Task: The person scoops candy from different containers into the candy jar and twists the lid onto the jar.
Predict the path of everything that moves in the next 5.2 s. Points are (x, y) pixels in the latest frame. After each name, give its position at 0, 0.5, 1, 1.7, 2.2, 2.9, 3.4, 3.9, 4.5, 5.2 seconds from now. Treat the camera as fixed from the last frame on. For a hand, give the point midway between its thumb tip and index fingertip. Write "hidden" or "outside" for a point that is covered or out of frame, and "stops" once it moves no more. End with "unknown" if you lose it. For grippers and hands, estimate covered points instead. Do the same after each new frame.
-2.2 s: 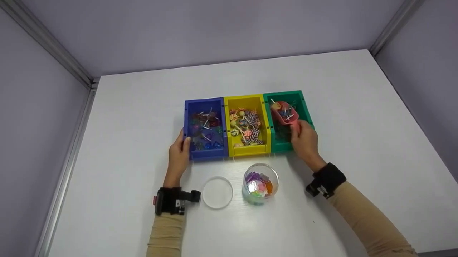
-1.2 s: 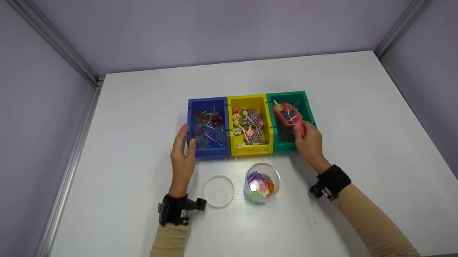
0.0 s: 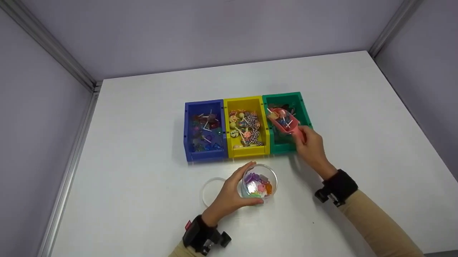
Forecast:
red plastic scoop: (286, 122) (284, 129) (280, 143) (281, 166) (281, 166) (280, 169) stops
left hand: (260, 179) (257, 175) (257, 174) (257, 173) (257, 174) (257, 174) (257, 174) (257, 174) (246, 165) (202, 141)
right hand: (294, 131) (294, 135) (292, 148) (294, 167) (296, 166) stops

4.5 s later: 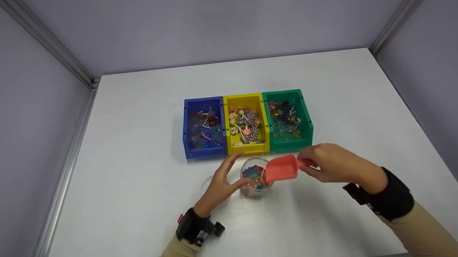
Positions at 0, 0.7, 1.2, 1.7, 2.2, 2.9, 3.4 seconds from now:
red plastic scoop: (283, 168) (282, 168) (283, 167) (282, 160) (291, 139) (298, 132) hidden
left hand: (246, 162) (201, 139) (188, 131) stops
right hand: (298, 167) (298, 167) (298, 166) (298, 158) (306, 140) (310, 128) unknown

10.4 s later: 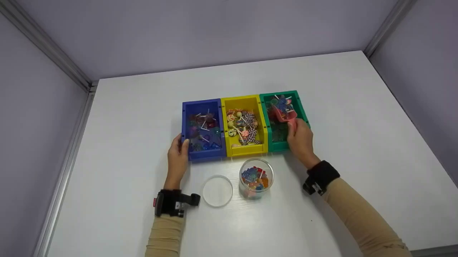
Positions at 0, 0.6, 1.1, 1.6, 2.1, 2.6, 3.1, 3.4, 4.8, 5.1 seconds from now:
red plastic scoop: (286, 114) (287, 115) (287, 116) (289, 115) (291, 116) (292, 118) (293, 119) (294, 118) (289, 149) (284, 159)
left hand: (187, 136) (187, 135) (187, 135) (188, 135) (185, 134) (225, 152) (254, 172) stops
right hand: (290, 121) (291, 123) (293, 124) (295, 124) (297, 125) (298, 126) (300, 127) (302, 126) (301, 155) (297, 164)

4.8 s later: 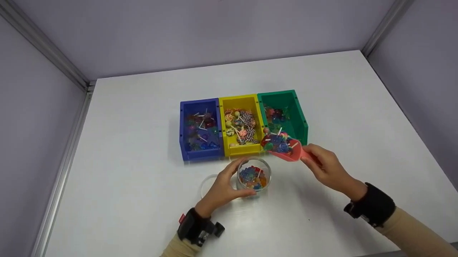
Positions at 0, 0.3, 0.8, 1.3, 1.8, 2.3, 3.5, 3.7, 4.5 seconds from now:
red plastic scoop: (286, 148) (281, 159) (278, 171) (275, 167) (275, 161) (275, 158) (272, 157) (271, 158) (270, 154)
clear plastic candy jar: (253, 178) (253, 178) (253, 178) (252, 172) (251, 166) stops
left hand: (252, 172) (251, 172) (252, 172) (251, 166) (250, 160) stops
right hand: (298, 154) (294, 163) (291, 174) (290, 170) (291, 163) (290, 160) (285, 158) (284, 157) (283, 152)

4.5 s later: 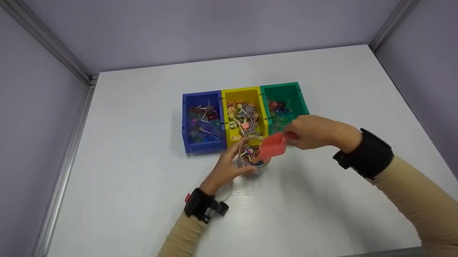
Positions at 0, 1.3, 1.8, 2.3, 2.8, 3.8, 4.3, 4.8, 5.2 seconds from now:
red plastic scoop: (273, 145) (274, 147) (278, 137) (296, 122) (296, 125) (282, 127) (279, 123) (279, 115) (278, 110)
left hand: (252, 150) (224, 133) (183, 121) stops
right hand: (286, 143) (287, 146) (294, 136) (309, 121) (305, 122) (290, 125) (287, 123) (283, 120) (284, 119)

